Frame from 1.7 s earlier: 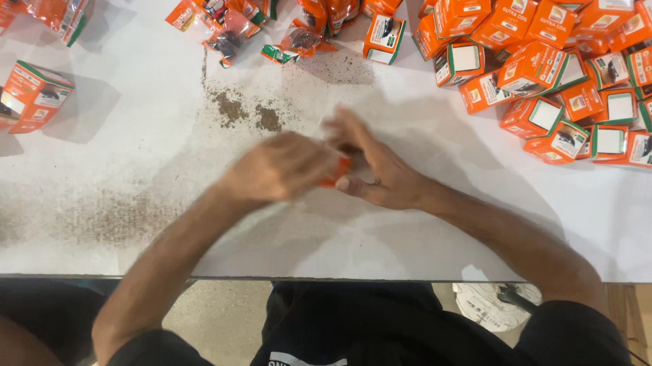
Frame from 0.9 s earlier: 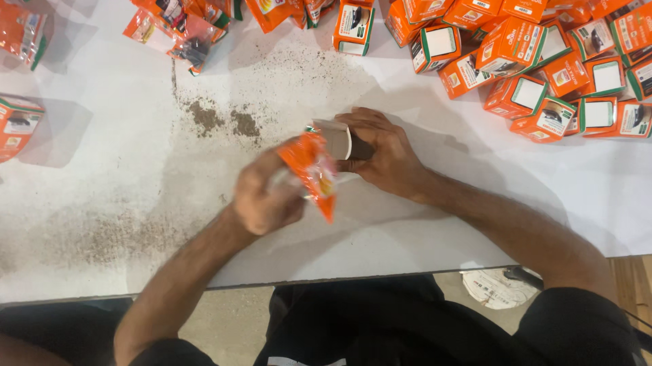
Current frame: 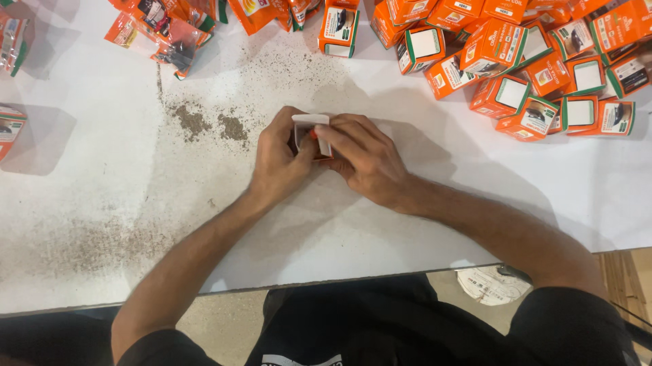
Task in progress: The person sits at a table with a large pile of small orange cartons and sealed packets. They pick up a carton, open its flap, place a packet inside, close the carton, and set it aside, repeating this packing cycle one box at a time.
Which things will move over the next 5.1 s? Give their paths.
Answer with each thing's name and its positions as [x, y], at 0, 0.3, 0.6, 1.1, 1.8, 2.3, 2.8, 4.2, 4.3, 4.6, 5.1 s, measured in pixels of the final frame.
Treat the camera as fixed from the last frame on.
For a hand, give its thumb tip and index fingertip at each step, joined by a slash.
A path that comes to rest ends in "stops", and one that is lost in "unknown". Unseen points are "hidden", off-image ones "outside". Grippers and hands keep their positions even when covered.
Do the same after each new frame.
small orange carton: [313, 138] [315, 141] [318, 150] [316, 141] outside stops
small orange carton: hidden hidden hidden hidden [339, 86] [315, 140] [309, 141] [313, 146] [316, 140] [317, 143] [308, 144]
orange plastic packet: [158, 41] [158, 41] [158, 41] [158, 41] [158, 41] [233, 117] [304, 149] hidden hidden hidden hidden
left hand: [311, 136]/[310, 126] [304, 135]/[311, 130] [317, 164]/[320, 144] [316, 170]/[312, 145] [283, 113]/[315, 71] [252, 121]/[249, 95] [325, 170]/[314, 134] [319, 167]/[317, 143] [314, 155]/[314, 141] [318, 167]/[310, 153] [303, 155]/[301, 152]
right hand: [326, 165]/[321, 130] [322, 165]/[322, 135] [332, 161]/[340, 132] [333, 156]/[336, 116] [331, 126]/[339, 76] [319, 164]/[320, 123] [323, 167]/[321, 124] [330, 156]/[332, 117] [324, 158]/[331, 118] [322, 160]/[327, 116] [320, 165]/[315, 117]

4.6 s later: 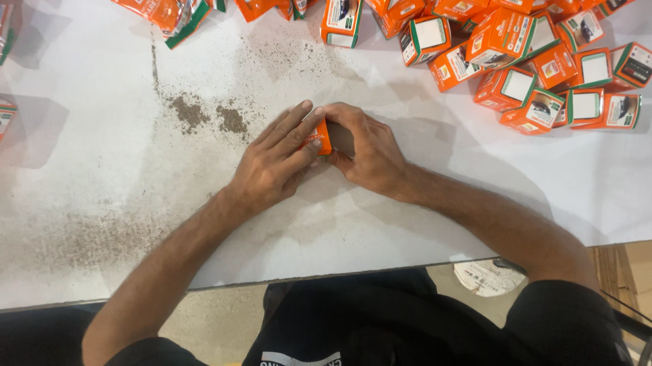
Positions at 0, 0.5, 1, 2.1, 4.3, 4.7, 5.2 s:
small orange carton: [319, 137] [310, 139] [311, 139] [299, 152] outside stops
small orange carton: hidden hidden hidden hidden [282, 34] [308, 122] [309, 134]
orange plastic packet: [163, 12] [163, 12] [163, 12] [163, 12] [163, 12] [172, 1] [301, 140]
left hand: [320, 162]/[312, 148] [305, 150]/[303, 147] [309, 155]/[301, 151] [278, 137]/[280, 133] [250, 44]/[259, 11] [169, 44]/[190, 6] [300, 154]/[290, 152]
right hand: [324, 154]/[329, 110] [321, 159]/[318, 111] [321, 160]/[310, 112] [316, 167]/[300, 151] [314, 130]/[327, 59] [311, 147]/[309, 100] [322, 155]/[319, 114]

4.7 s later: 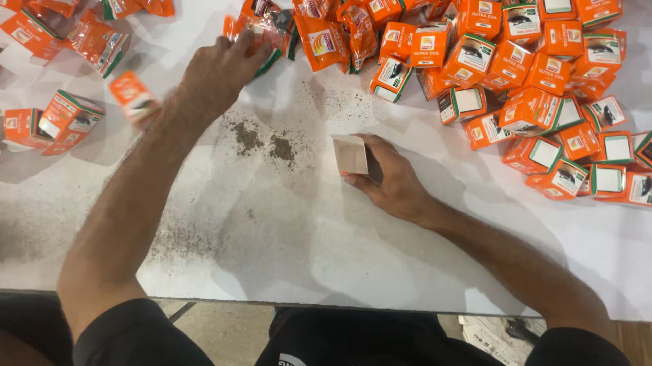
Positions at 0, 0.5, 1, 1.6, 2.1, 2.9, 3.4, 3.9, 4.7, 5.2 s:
small orange carton: [351, 158] [350, 169] [349, 159] [349, 160] [350, 165] [357, 166] [420, 121] stops
small orange carton: [134, 99] [134, 99] [134, 99] [134, 99] [134, 99] [134, 99] [213, 106] [355, 142] [357, 154] [352, 153]
orange plastic packet: [250, 43] [348, 173] [350, 163] [346, 162] hidden hidden hidden hidden hidden hidden
orange plastic packet: [273, 22] [273, 22] [273, 22] [273, 22] [273, 22] [273, 22] [273, 22] [288, 42] [369, 161] [360, 156]
left hand: [238, 76]/[264, 48] [341, 186]/[336, 182] [343, 163]/[340, 150] [327, 153]/[340, 150] [342, 158]/[350, 144] [357, 196]/[336, 187] [218, 127]/[204, 105] [271, 51]/[281, 41] [347, 160]/[345, 153] [340, 153]/[343, 143]
right hand: [349, 180]/[355, 138] [357, 190]/[362, 152] [353, 190]/[361, 149] [350, 185]/[353, 157] [355, 185]/[363, 166] [363, 182]/[370, 151] [339, 185]/[350, 130] [350, 166]/[360, 123] [351, 181]/[358, 142] [353, 178]/[353, 145]

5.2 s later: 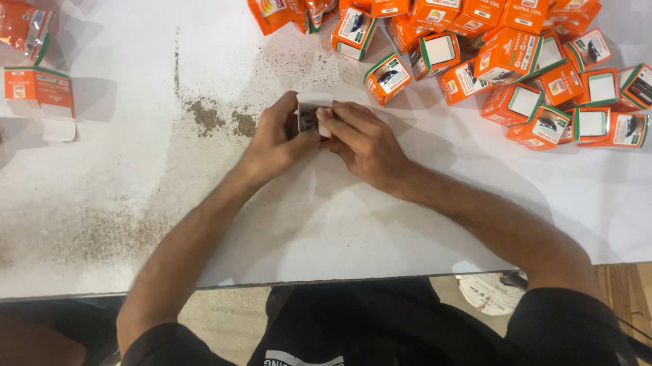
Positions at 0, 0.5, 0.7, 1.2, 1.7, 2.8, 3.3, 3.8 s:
small orange carton: [315, 120] [316, 128] [320, 127] [330, 94] [387, 31] stops
orange plastic packet: [274, 12] [274, 12] [274, 12] [274, 12] [274, 12] [317, 129] [321, 129] hidden
left hand: [308, 123]/[311, 112] [313, 142]/[321, 120] [318, 143]/[315, 128] [279, 101]/[270, 73] unknown
right hand: [327, 148]/[321, 113] [327, 147]/[337, 123] [329, 146]/[343, 119] [336, 114]/[349, 83] [330, 128]/[343, 72] [332, 148]/[331, 112] [322, 155]/[337, 111] [320, 154]/[323, 131]

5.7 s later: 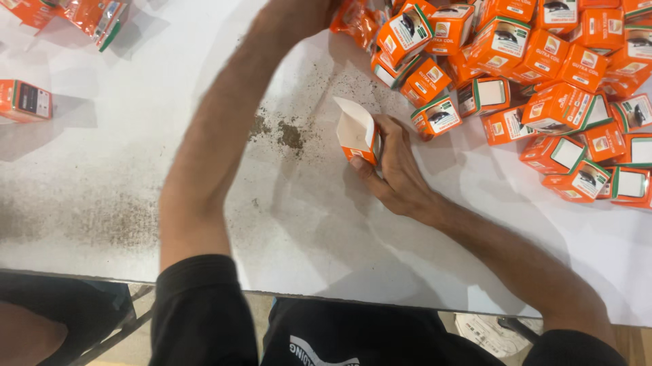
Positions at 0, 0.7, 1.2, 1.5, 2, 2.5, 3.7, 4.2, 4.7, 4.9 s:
small orange carton: [359, 137] [362, 149] [362, 138] [353, 147] [350, 153] [354, 153] [436, 42] stops
small orange carton: hidden hidden hidden hidden hidden hidden hidden hidden [285, 40] [343, 90]
orange plastic packet: [332, 10] [356, 154] [367, 147] [355, 153] hidden hidden hidden hidden hidden hidden
left hand: [341, 6]/[344, 4] [355, 176]/[359, 157] [362, 140]/[351, 119] [351, 139]/[344, 128] [343, 144]/[345, 142] [351, 171]/[353, 152] outside unknown
right hand: [356, 162]/[376, 118] [360, 175]/[364, 146] [355, 170]/[364, 149] [352, 176]/[368, 139] [354, 174]/[358, 153] [359, 173]/[374, 151] [396, 132]/[416, 90] [394, 134]/[411, 93] [360, 131]/[378, 74] [337, 116]/[345, 69]

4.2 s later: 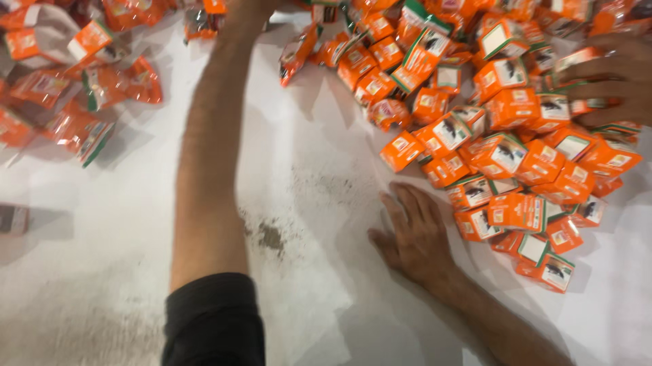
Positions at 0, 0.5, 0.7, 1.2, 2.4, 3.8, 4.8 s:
small orange carton: hidden [268, 150] [326, 195] [327, 261] [317, 251] [321, 265] [383, 183]
small orange carton: hidden [233, 175] [233, 175] [233, 175] [233, 175] [233, 175] [322, 236]
orange plastic packet: hidden [155, 147] [155, 147] [174, 152] [319, 259] hidden hidden
right hand: [373, 232]/[385, 195] [339, 247]/[353, 189] [316, 233]/[322, 182] [325, 289]/[327, 252] [326, 286]/[337, 249] [330, 282]/[333, 266] [325, 261]/[332, 224]

